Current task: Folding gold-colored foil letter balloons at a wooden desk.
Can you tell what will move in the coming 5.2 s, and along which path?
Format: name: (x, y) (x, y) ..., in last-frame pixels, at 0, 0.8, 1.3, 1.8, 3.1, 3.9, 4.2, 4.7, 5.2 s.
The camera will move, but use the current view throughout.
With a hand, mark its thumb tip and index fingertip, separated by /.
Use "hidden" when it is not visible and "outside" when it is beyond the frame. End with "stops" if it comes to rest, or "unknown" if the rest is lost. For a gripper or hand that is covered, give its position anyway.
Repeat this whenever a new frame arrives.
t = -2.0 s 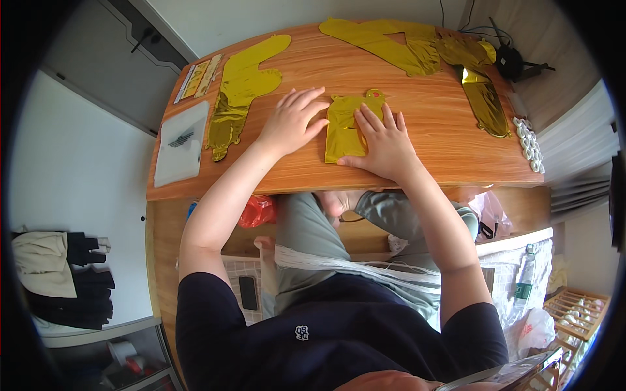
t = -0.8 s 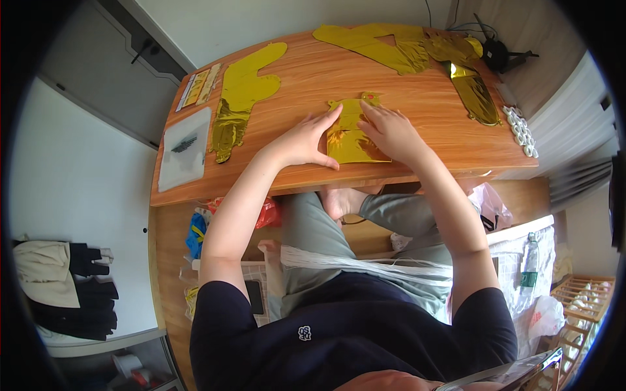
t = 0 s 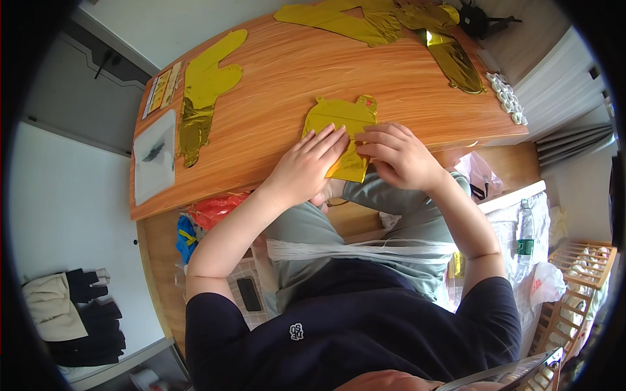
gold foil letter balloon: (340, 138) (326, 141) (334, 145) (336, 147) (335, 146) stops
left hand: (329, 165)/(345, 136) (319, 113)/(323, 76) (337, 136)/(340, 97) (340, 141)/(340, 98) (340, 140)/(341, 101) (342, 143)/(343, 102) (336, 123)/(341, 97) (334, 122)/(350, 101) (338, 127)/(349, 100)
right hand: (377, 162)/(361, 146) (350, 122)/(348, 90) (351, 104)/(350, 80) (352, 109)/(344, 92) (351, 117)/(350, 112) (361, 129)/(351, 120) (360, 127)/(352, 121) (361, 129)/(353, 123) (366, 136)/(354, 124)

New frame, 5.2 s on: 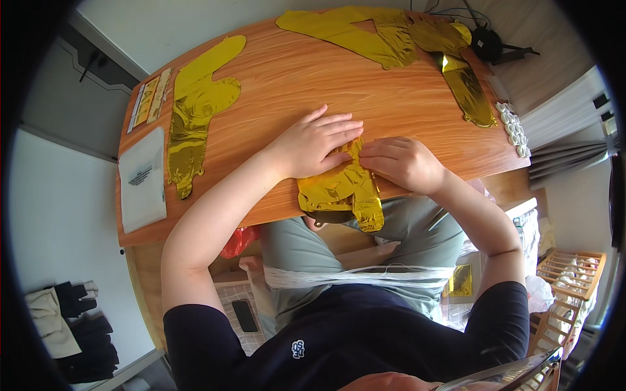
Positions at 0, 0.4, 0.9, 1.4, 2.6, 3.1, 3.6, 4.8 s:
left hand: (348, 159)/(360, 130) (347, 171)/(360, 128) (348, 167)/(361, 126) (340, 185)/(355, 150) (340, 184)/(357, 149) (334, 182)/(356, 148) (333, 183)/(357, 148) (299, 114)/(317, 89)

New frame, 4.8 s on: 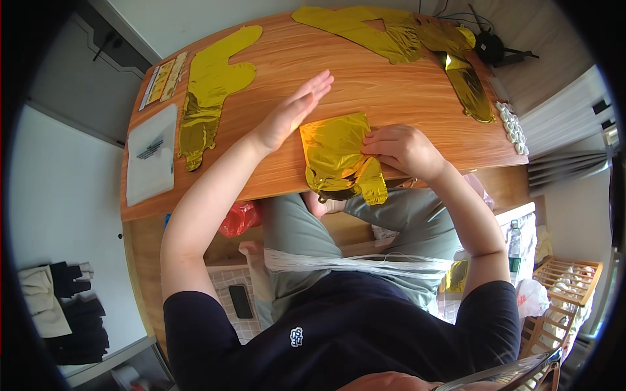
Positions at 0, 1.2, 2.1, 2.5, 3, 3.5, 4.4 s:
gold foil letter balloon: (340, 156) (340, 146) (336, 149) (335, 150) (342, 151) (341, 151) (357, 164)
left hand: (313, 92)/(328, 75) (330, 185)/(336, 156) (319, 180)/(345, 158) (313, 184)/(326, 156) (331, 181)/(333, 140) (326, 180)/(333, 142) (347, 154)/(366, 124)
right hand: (378, 156)/(368, 149) (368, 152)/(364, 143) (357, 148)/(347, 127) (358, 150)/(348, 128) (389, 133)/(379, 116) (375, 163)/(368, 149) (375, 165)/(376, 139)

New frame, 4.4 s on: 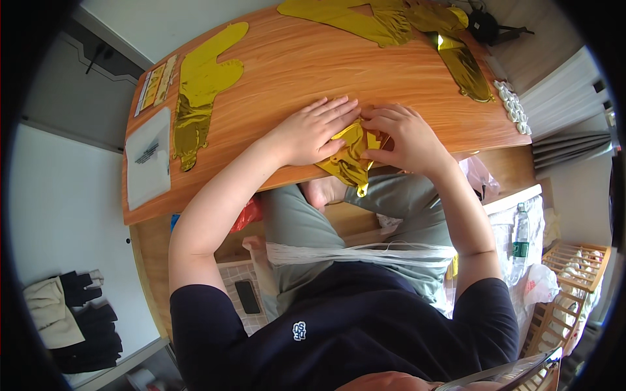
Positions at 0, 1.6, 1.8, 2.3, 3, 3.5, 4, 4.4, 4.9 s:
gold foil letter balloon: (350, 152) hidden (350, 129) stops
right hand: (369, 151)/(368, 125) (369, 177)/(371, 158) (367, 166)/(375, 160) (367, 162)/(373, 167) (376, 171)/(360, 160) (374, 167)/(364, 163) (375, 172)/(365, 162) (373, 154)/(361, 142) (358, 145)/(351, 134)

